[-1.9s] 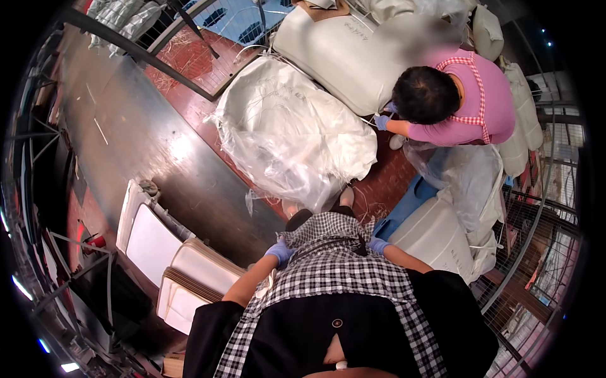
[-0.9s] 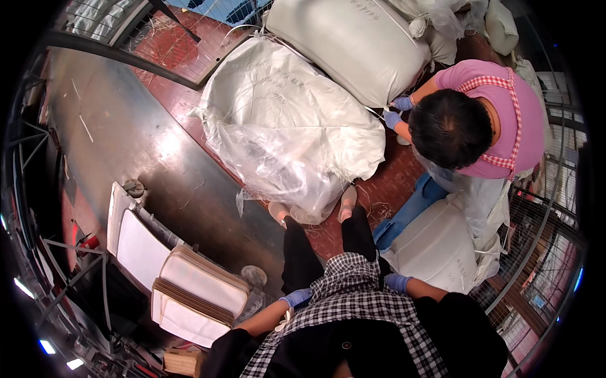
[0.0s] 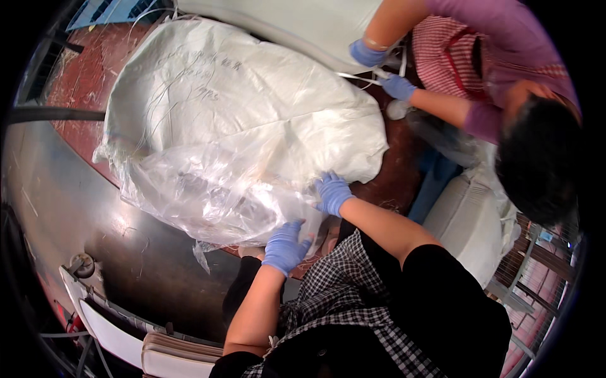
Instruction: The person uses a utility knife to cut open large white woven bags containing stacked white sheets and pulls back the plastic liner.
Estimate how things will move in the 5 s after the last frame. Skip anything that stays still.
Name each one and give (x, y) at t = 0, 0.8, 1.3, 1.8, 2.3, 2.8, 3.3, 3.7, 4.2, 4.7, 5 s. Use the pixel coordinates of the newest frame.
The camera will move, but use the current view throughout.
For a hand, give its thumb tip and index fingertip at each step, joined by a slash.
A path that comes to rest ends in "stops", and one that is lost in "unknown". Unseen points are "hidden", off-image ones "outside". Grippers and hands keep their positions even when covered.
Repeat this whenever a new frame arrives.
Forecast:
clear plastic liner: (227, 197) (198, 209) (205, 214) (209, 211) (222, 205) (222, 185) (207, 212) (244, 179) (239, 170) (253, 172) (241, 163)
loose white woven bag: (246, 113) (246, 113) (239, 123) (236, 130) (235, 136) (288, 118) stops
left hand: (309, 236)/(299, 221) (277, 235)/(271, 223) (278, 244)/(275, 239) (276, 241)/(270, 237) (262, 244)/(258, 238) (278, 189)/(278, 185) (294, 193)/(293, 186) (203, 166)/(184, 161) (233, 187)/(223, 175) (248, 187)/(238, 186) (257, 188)/(246, 185)
right hand: (316, 201)/(316, 176) (291, 228)/(294, 227) (256, 177)/(255, 165) (253, 172)/(255, 154) (256, 166)/(260, 161) (287, 106)/(293, 105) (300, 156)/(275, 133) (288, 127)/(285, 128) (300, 114)/(299, 114) (313, 107)/(316, 107) (288, 152)/(290, 134)

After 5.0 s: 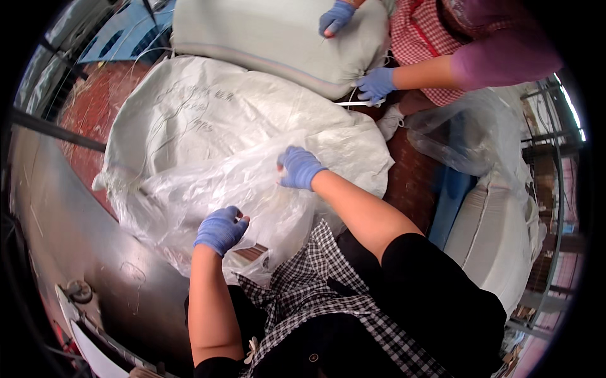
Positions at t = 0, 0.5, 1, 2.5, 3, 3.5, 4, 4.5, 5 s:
clear plastic liner: (232, 194) (217, 198) (223, 197) stops
left hand: (247, 219)/(238, 218) (250, 217)/(241, 211) (257, 218)/(246, 211) (262, 215)/(251, 208) (262, 215)/(251, 208) (265, 215)/(254, 207) stops
right hand: (282, 181)/(283, 163) (282, 201)/(282, 192) (267, 185)/(290, 187) (295, 143)/(307, 137) (305, 162)/(315, 158) (310, 165)/(320, 160) stops

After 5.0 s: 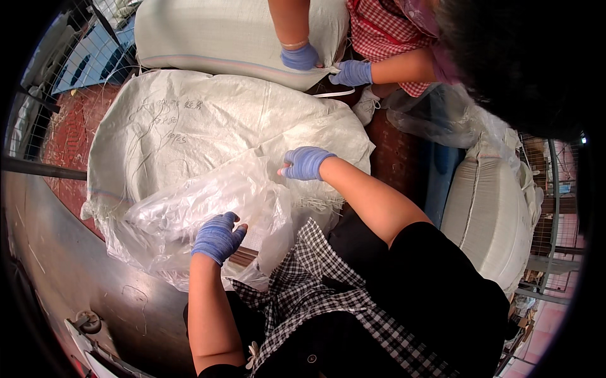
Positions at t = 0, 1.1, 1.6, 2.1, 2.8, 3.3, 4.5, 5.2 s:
utility knife: hidden hidden hidden hidden hidden (476, 244) (554, 96) (498, 34)
right hand: (282, 174)/(292, 167) outside outside outside unknown

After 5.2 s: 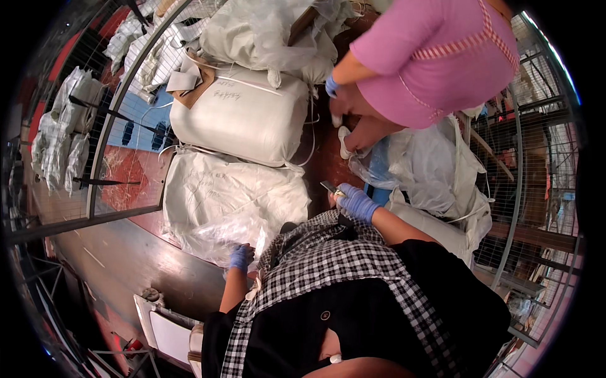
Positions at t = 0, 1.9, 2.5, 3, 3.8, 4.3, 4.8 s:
tightly packed white woven bag: (241, 113) (241, 113) (254, 128) (257, 127) stops
utility knife: (332, 189) (329, 127) (309, 132) (311, 127) (318, 128) (320, 132) hidden
left hand: (248, 243)/(249, 243) (296, 134)/(302, 133) (301, 136)/(307, 134) (302, 137)/(309, 135) (308, 141)/(312, 140) stops
right hand: (335, 198)/(334, 197) (329, 130)/(329, 133) (307, 132)/(308, 135) (312, 129)/(313, 130) (324, 132)/(323, 131) (329, 136)/(327, 135) (334, 135)/(333, 135)

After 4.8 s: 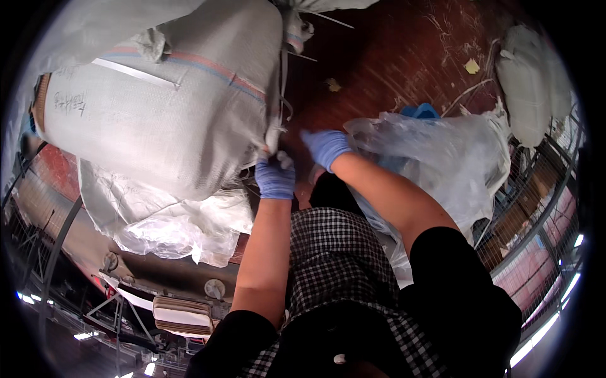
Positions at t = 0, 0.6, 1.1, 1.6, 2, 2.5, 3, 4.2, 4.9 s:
utility knife: hidden hidden hidden (285, 130) (285, 132) (285, 135) hidden hidden (319, 136)
left hand: (264, 148)/(270, 145) (258, 154)/(267, 145) (258, 152)/(267, 145) (254, 138)/(269, 130) (257, 143)/(267, 146) (252, 141)/(259, 140) (259, 141)/(267, 145) (262, 148)/(271, 152) (262, 150)/(272, 142)
right hand: (316, 143)/(315, 137) (327, 144)/(328, 138) (329, 143)/(333, 140) (287, 132)/(293, 129) (313, 145)/(314, 138) (290, 138)/(295, 135) (315, 142)/(312, 136) (321, 146)/(323, 142) (319, 140)/(325, 138)

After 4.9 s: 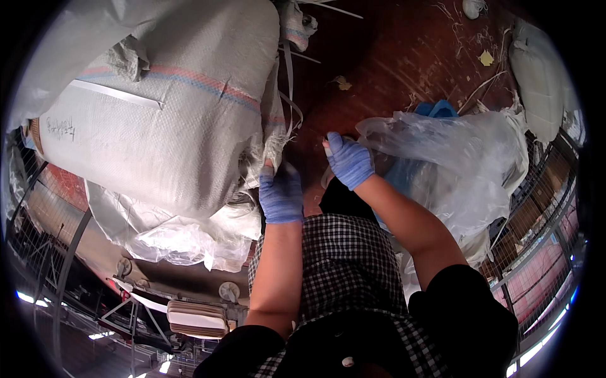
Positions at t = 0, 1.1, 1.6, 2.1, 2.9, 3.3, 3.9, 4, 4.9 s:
tightly packed white woven bag: (161, 115) (165, 115) (168, 112) (166, 112) (164, 121) (164, 120) (154, 124) (157, 120) (147, 130)
utility knife: (325, 141) hidden hidden hidden hidden hidden hidden hidden (293, 169)
left hand: (264, 160)/(274, 151) (277, 154)/(294, 141) (270, 156)/(282, 145) (269, 160)/(280, 151) (265, 193)/(275, 189) (257, 216)/(268, 211) (250, 232)/(256, 229) (248, 233)/(255, 229) (259, 195)/(261, 183)
right hand: (325, 146)/(332, 143) (301, 150)/(296, 139) (302, 147)/(295, 136) (322, 155)/(320, 149) (288, 169)/(288, 162) (295, 178)/(297, 171) (279, 178)/(281, 175) (294, 190)/(297, 185) (299, 174)/(306, 166)

